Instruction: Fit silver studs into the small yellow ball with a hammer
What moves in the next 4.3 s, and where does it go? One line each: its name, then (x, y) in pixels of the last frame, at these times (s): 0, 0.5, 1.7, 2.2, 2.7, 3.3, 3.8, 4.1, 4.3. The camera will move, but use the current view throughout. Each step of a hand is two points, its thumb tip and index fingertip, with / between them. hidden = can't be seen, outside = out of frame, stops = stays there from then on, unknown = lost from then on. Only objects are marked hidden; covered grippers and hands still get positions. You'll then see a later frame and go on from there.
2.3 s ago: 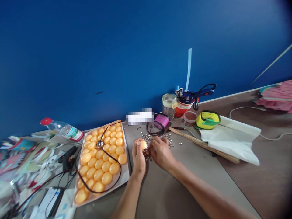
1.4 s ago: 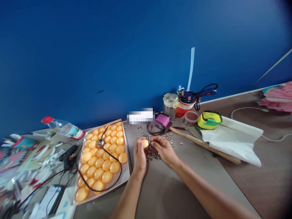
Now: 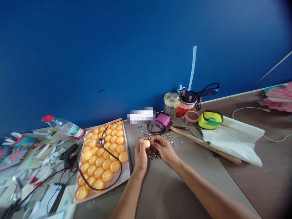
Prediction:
small yellow ball: (147, 144) (147, 144) hidden hidden (146, 142) (145, 142) (140, 142) stops
right hand: (150, 142)/(151, 143) (150, 142)/(151, 143) (152, 140)/(153, 142) (150, 143)/(151, 144) (151, 143)/(152, 144) (151, 142)/(152, 144) (150, 148)/(150, 147) (150, 147)/(150, 149) (147, 152)/(147, 147)

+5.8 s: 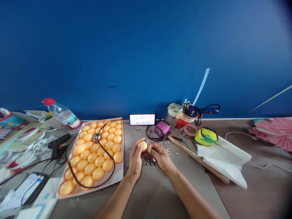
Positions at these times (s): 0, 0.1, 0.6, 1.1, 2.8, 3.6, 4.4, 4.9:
right hand: (147, 149)/(149, 152) (148, 150)/(150, 152) (148, 147)/(150, 149) (145, 155)/(144, 151) (148, 148)/(149, 151) (160, 140)/(159, 139) (166, 141)/(167, 134) (171, 142)/(170, 136)

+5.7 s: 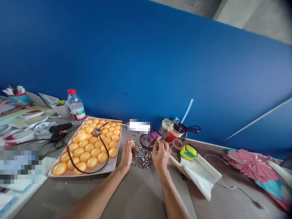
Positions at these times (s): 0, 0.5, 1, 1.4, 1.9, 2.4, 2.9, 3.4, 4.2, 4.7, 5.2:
small yellow ball: (131, 143) (132, 145) (136, 145) (135, 145) (135, 144) (136, 146) (136, 146) (136, 149) (136, 147) (136, 148) (136, 149)
wooden-handled hammer: (172, 161) (161, 165) (165, 165) (165, 165) (163, 167) (164, 168) (163, 168) (162, 170) stops
left hand: (131, 141)/(133, 140) (130, 141)/(135, 141) (130, 141)/(136, 142) (130, 141)/(136, 142) (133, 141)/(137, 141) (134, 142)/(138, 143) (134, 144)/(137, 144) (134, 143)/(137, 149) (133, 142)/(138, 144) stops
right hand: (156, 145)/(156, 141) (144, 149)/(142, 151) (149, 147)/(146, 147) (149, 147)/(146, 147) (147, 148)/(145, 148) (148, 148)/(145, 148) (145, 150)/(143, 151) (146, 149)/(145, 150) (147, 149)/(146, 151) (149, 149)/(147, 148) (149, 147)/(147, 149)

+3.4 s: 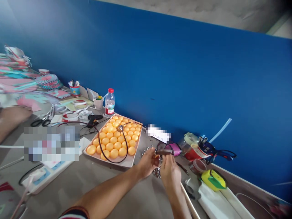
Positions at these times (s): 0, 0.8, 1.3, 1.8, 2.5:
wooden-handled hammer: (181, 185) (181, 187) (186, 189) (183, 187) (190, 190)
right hand: (167, 157)/(165, 158) (168, 157)/(166, 158) (170, 157)/(167, 156) (170, 156)/(167, 157) (176, 156)/(173, 158)

